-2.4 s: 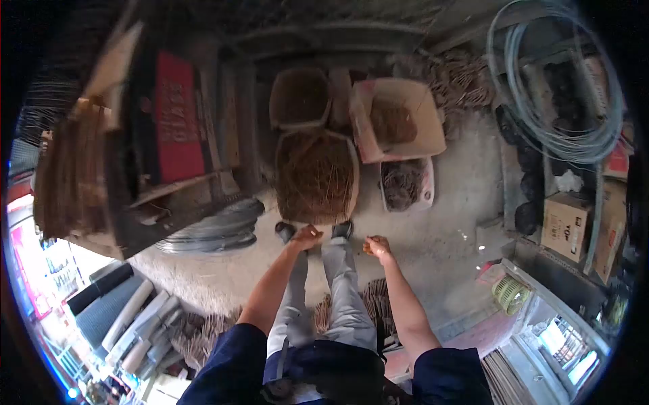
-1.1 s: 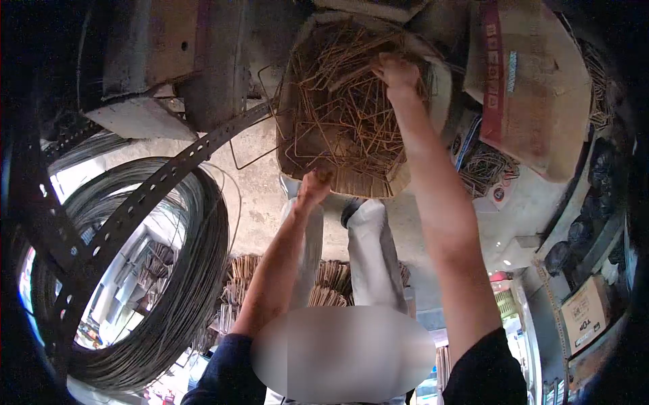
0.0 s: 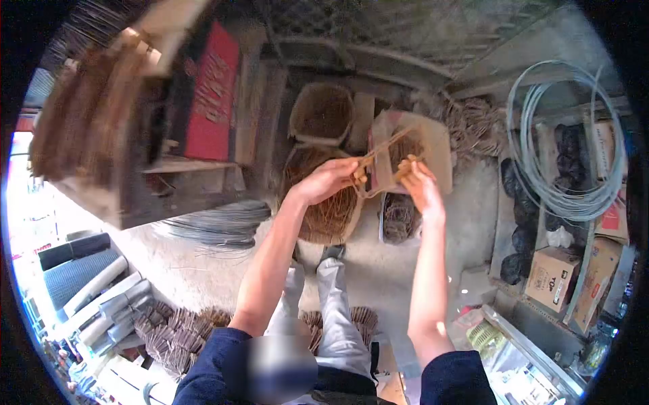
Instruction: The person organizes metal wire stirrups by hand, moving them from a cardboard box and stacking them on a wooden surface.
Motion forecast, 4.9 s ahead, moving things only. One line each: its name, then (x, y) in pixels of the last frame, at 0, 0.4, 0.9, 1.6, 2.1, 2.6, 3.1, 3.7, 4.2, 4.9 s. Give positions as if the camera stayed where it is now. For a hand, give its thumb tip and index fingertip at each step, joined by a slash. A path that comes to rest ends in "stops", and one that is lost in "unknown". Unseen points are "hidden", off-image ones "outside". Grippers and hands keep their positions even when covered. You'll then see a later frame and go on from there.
bunch of rusty wire stirrups: (388, 160) (391, 137) (220, 0) (87, 70) (97, 106) (95, 109) (95, 109) hidden hidden hidden
left hand: (356, 161)/(370, 166) (405, 196)/(404, 172) (94, 110)/(175, 73) (45, 130)/(53, 123) (43, 155)/(57, 113) (93, 198)/(134, 89) (363, 239)/(352, 231) (314, 239)/(309, 243) (316, 222)/(315, 221) (313, 222)/(310, 223)
right hand: (417, 164)/(408, 160) (395, 130)/(383, 136) unknown

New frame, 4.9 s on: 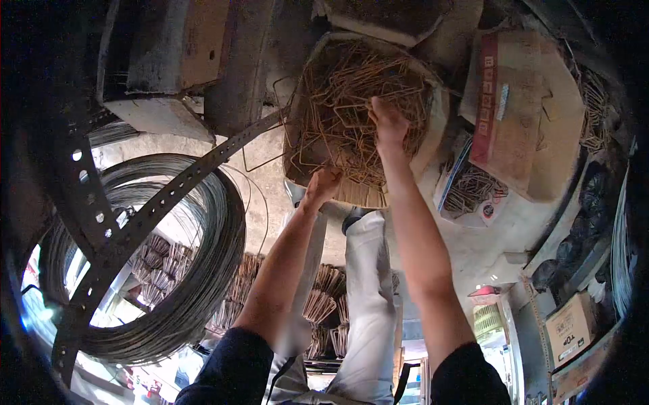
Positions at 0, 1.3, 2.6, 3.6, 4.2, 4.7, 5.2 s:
bunch of rusty wire stirrups: (373, 113) (517, 239) hidden hidden hidden hidden hidden
left hand: (345, 176)/(339, 174) (474, 349)/(470, 329) unknown
right hand: (375, 100)/(378, 104) (542, 269)/(522, 235) unknown

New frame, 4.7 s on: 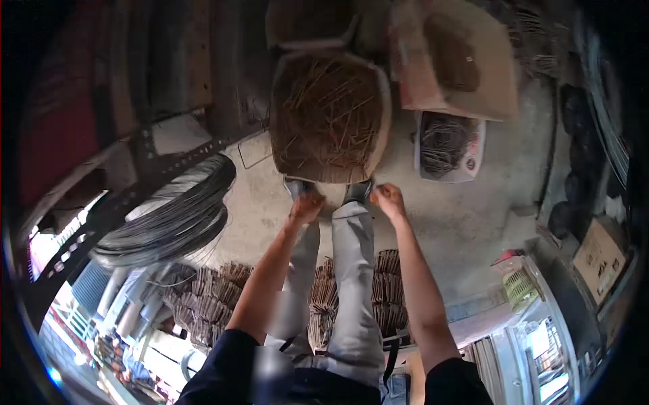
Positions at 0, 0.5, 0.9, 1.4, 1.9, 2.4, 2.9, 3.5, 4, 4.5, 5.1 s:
bunch of rusty wire stirrups: hidden hidden (305, 100) (314, 106) (340, 136) (350, 148) (353, 146) (368, 154) (362, 166) (353, 161) (335, 160)
left hand: (323, 199)/(319, 199) (312, 139)/(310, 142) (301, 160)/(300, 162) (299, 145)/(308, 151) (302, 145)/(317, 148) (319, 157)/(332, 159) (341, 171)/(348, 159) (329, 162)/(332, 157) (345, 180)/(339, 165) (337, 172)/(342, 170) (326, 164)/(321, 155)
right hand: (374, 188)/(374, 192) (308, 92)/(307, 93) (301, 91)/(309, 91) (305, 114)/(307, 114) (333, 141)/(337, 141) (348, 149)/(350, 149) (354, 151)/(354, 149) (366, 156)/(368, 156) (368, 167)/(365, 169) (367, 162)/(362, 163) (355, 162)/(352, 163)

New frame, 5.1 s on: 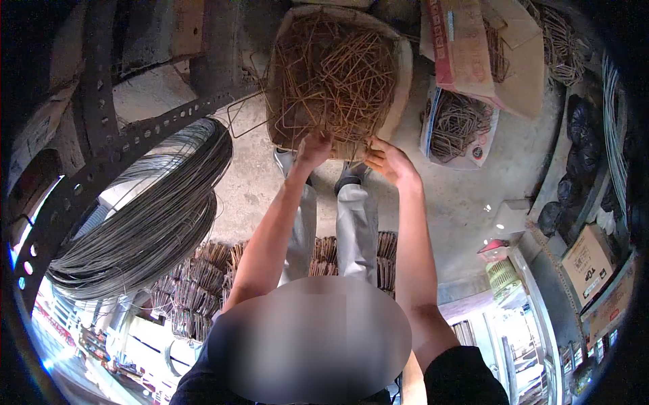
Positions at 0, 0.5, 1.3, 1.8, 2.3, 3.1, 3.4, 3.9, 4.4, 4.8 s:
bunch of rusty wire stirrups: (345, 134) (339, 134) (397, 121) hidden hidden hidden hidden hidden hidden hidden
left hand: (333, 137)/(327, 127) (344, 137)/(333, 127) (384, 141)/(399, 149) unknown
right hand: (375, 139)/(368, 139) (352, 147)/(348, 144) (432, 199)/(406, 180) unknown

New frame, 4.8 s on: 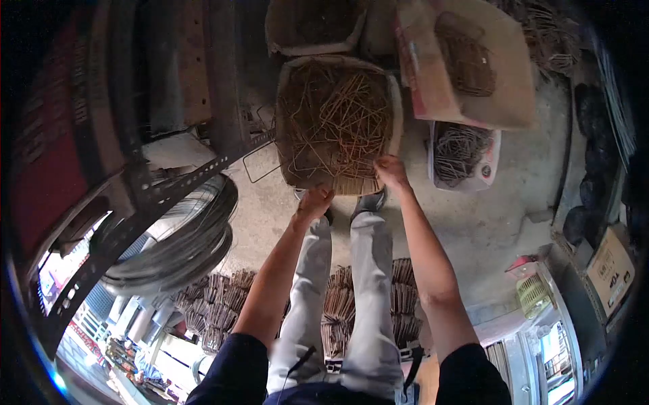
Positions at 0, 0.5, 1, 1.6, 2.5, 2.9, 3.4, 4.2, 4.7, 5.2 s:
bunch of rusty wire stirrups: hidden (346, 131) (365, 129) (383, 165) (346, 371) hidden hidden hidden hidden hidden
left hand: (335, 192)/(329, 190) (328, 132)/(319, 119) (329, 130)/(326, 128) (319, 126)/(321, 132) outside/(247, 327) unknown
right hand: (374, 160)/(378, 160) (352, 136)/(353, 131) (369, 134)/(364, 131) (386, 162)/(383, 154) (404, 379)/(416, 374) unknown

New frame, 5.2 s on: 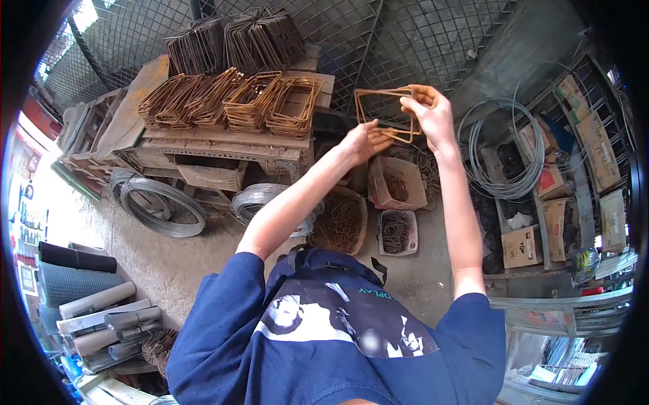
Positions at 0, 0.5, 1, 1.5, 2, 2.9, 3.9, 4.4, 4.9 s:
bunch of rusty wire stirrups: (387, 114) (363, 74) (299, 90) (296, 98) (293, 97) hidden hidden hidden hidden
left hand: (375, 120)/(385, 126) (347, 63)/(342, 65) (298, 78)/(284, 81) (310, 85)/(299, 75) (370, 110)/(364, 97) (346, 241)/(342, 244) (336, 221)/(334, 222) (340, 221)/(339, 221) (342, 221)/(344, 225)
right hand: (405, 98)/(409, 89) (387, 103)/(390, 101) (314, 110)/(318, 113) (301, 113)/(309, 119) (358, 135)/(362, 142) (373, 249)/(376, 254) (338, 219)/(339, 218) (342, 216)/(341, 218) (355, 216)/(354, 217)

